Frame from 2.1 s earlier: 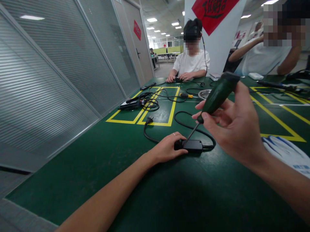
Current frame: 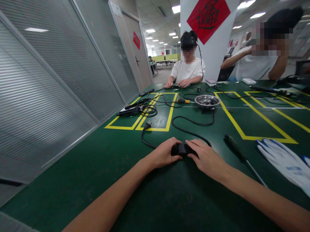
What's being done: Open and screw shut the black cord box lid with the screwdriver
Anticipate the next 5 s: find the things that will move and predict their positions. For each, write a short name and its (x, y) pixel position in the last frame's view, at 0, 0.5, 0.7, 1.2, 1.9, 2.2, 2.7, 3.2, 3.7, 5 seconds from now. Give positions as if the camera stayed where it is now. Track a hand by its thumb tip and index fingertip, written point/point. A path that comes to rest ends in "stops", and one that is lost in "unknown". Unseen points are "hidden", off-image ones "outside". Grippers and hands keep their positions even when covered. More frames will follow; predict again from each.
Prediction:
black cord box lid: (187, 149) (193, 141) (206, 142) (202, 149) (224, 147) (228, 147) (213, 140) (217, 142) stops
black cord box base: (185, 154) (186, 154) (188, 154) (198, 155) (188, 158) (187, 155) (187, 155) (187, 154) (205, 172) (204, 173)
black power cord with circuit board: (174, 150) (186, 150) (188, 151) (186, 154) (186, 152) (183, 149) (177, 138) (178, 139) (182, 144) (202, 169)
left hand: (182, 158)/(184, 146) (182, 159)/(184, 146) (186, 159)/(186, 144) (197, 160)/(197, 143) (189, 159)/(187, 146) (185, 151)/(180, 146) (179, 139)/(173, 136) (180, 141)/(175, 137) (185, 147)/(179, 141) (203, 180)/(211, 160)
right hand: (191, 155)/(184, 143) (196, 146)/(191, 136) (206, 146)/(203, 137) (210, 152)/(207, 138) (229, 143)/(220, 141) (233, 142)/(223, 141) (210, 142)/(209, 135) (191, 159)/(188, 146) (218, 183)/(212, 166) (224, 174)/(210, 166)

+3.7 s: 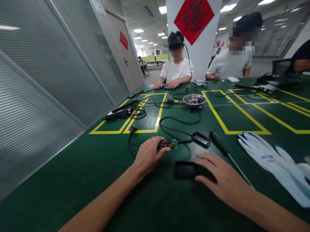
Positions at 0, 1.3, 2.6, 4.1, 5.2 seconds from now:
green-handled screwdriver: (226, 151) (226, 151) (226, 151) (226, 151) (263, 138)
black cord box lid: (201, 139) (201, 139) (209, 146) (180, 155) (182, 156)
black cord box base: (186, 170) (187, 171) (182, 163) (181, 162) (184, 163)
black power cord with circuit board: (168, 144) (189, 167) (182, 159) (193, 157) (194, 158)
left hand: (170, 147)/(165, 142) (188, 178)/(195, 157) (179, 166)/(187, 154) (181, 166)/(185, 150) (186, 168)/(192, 155)
right hand: (201, 179)/(195, 164) (207, 170)/(195, 163) (215, 155)/(212, 152) (212, 164)/(207, 156) (257, 129)/(255, 131)

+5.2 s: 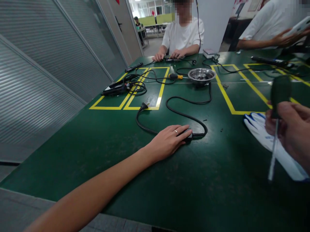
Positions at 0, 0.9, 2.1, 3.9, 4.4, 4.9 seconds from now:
green-handled screwdriver: (278, 117) (268, 124) hidden hidden hidden (256, 143)
black cord box lid: (183, 133) (183, 132) (185, 133) (183, 133) (187, 132) (190, 132)
black power cord with circuit board: (195, 135) (196, 134) (197, 135) (197, 135) (201, 134) (204, 134)
small black screw: (222, 130) (222, 130) (222, 130) hidden hidden (182, 135)
left hand: (186, 144)/(194, 132) (182, 142)/(191, 134) (185, 141)/(193, 133) (179, 141)/(183, 132) (181, 140)/(184, 133) (176, 139)/(185, 131)
right hand: (274, 107)/(270, 110) (258, 125)/(277, 117) unknown

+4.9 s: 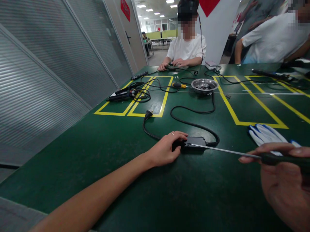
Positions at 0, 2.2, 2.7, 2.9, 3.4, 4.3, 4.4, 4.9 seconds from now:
green-handled screwdriver: (266, 159) hidden (271, 97) (256, 98) (260, 97) (256, 97) stops
black cord box base: (195, 149) (200, 146) (200, 147) (201, 146) (201, 147) (195, 148) stops
left hand: (180, 149)/(189, 141) (193, 150)/(207, 142) (193, 150)/(208, 141) (194, 150)/(208, 142) (194, 150)/(208, 141) (189, 148)/(193, 136) stops

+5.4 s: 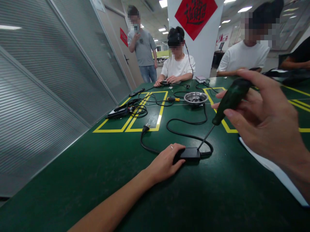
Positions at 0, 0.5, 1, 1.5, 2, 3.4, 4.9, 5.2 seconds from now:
green-handled screwdriver: (221, 113) (221, 113) (232, 112) (209, 126) (210, 125) (258, 122) (250, 159) (250, 159)
black cord box lid: (189, 153) (189, 153) (189, 153) (190, 152) (190, 153) (190, 153) (170, 143) (170, 141)
black cord box base: (190, 159) (190, 159) (190, 159) (190, 159) (191, 159) (190, 159) (171, 149) (170, 147)
black power cord with circuit board: (203, 155) (203, 154) (203, 155) (203, 154) (203, 155) (204, 155) (182, 144) (183, 143)
left hand: (184, 162)/(188, 148) (183, 162)/(187, 149) (184, 162)/(186, 148) (183, 162)/(186, 148) (184, 162)/(186, 149) (185, 162)/(188, 150) (170, 153)/(171, 140) (170, 149)/(169, 140)
right hand: (222, 120)/(239, 74) (220, 120)/(238, 75) (229, 115)/(273, 66) (210, 132)/(231, 96) (210, 131)/(234, 93) (264, 100)/(278, 66) (176, 148)/(175, 141) (177, 146)/(176, 136)

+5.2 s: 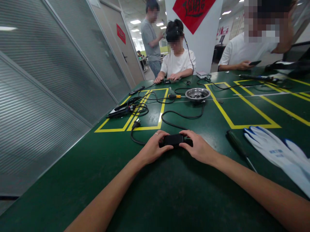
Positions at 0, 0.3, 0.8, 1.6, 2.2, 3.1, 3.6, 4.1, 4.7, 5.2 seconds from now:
black cord box lid: (173, 139) (179, 136) (225, 142) (222, 139) stops
black cord box base: (174, 145) (177, 146) (175, 150) (176, 149) (175, 148) (183, 143) (199, 151) (198, 158) (198, 160) (198, 162)
black power cord with circuit board: (186, 141) (170, 146) (175, 146) (176, 145) (175, 144) (166, 134) (165, 133) (169, 135) (198, 155) (199, 157)
left hand: (173, 147)/(172, 137) (179, 149)/(175, 136) (177, 151)/(175, 140) (176, 148)/(174, 141) (175, 147)/(173, 141) (168, 137)/(164, 132) (168, 137)/(163, 131) (169, 140)/(168, 130) (199, 167)/(199, 147) (192, 165)/(200, 154)
right hand: (181, 144)/(179, 133) (188, 139)/(185, 128) (228, 131)/(216, 133) (233, 193)/(221, 172) (237, 214)/(213, 193) (189, 147)/(183, 141) (206, 156)/(199, 146) (206, 164)/(197, 154) (218, 157)/(207, 151) (217, 159)/(205, 153)

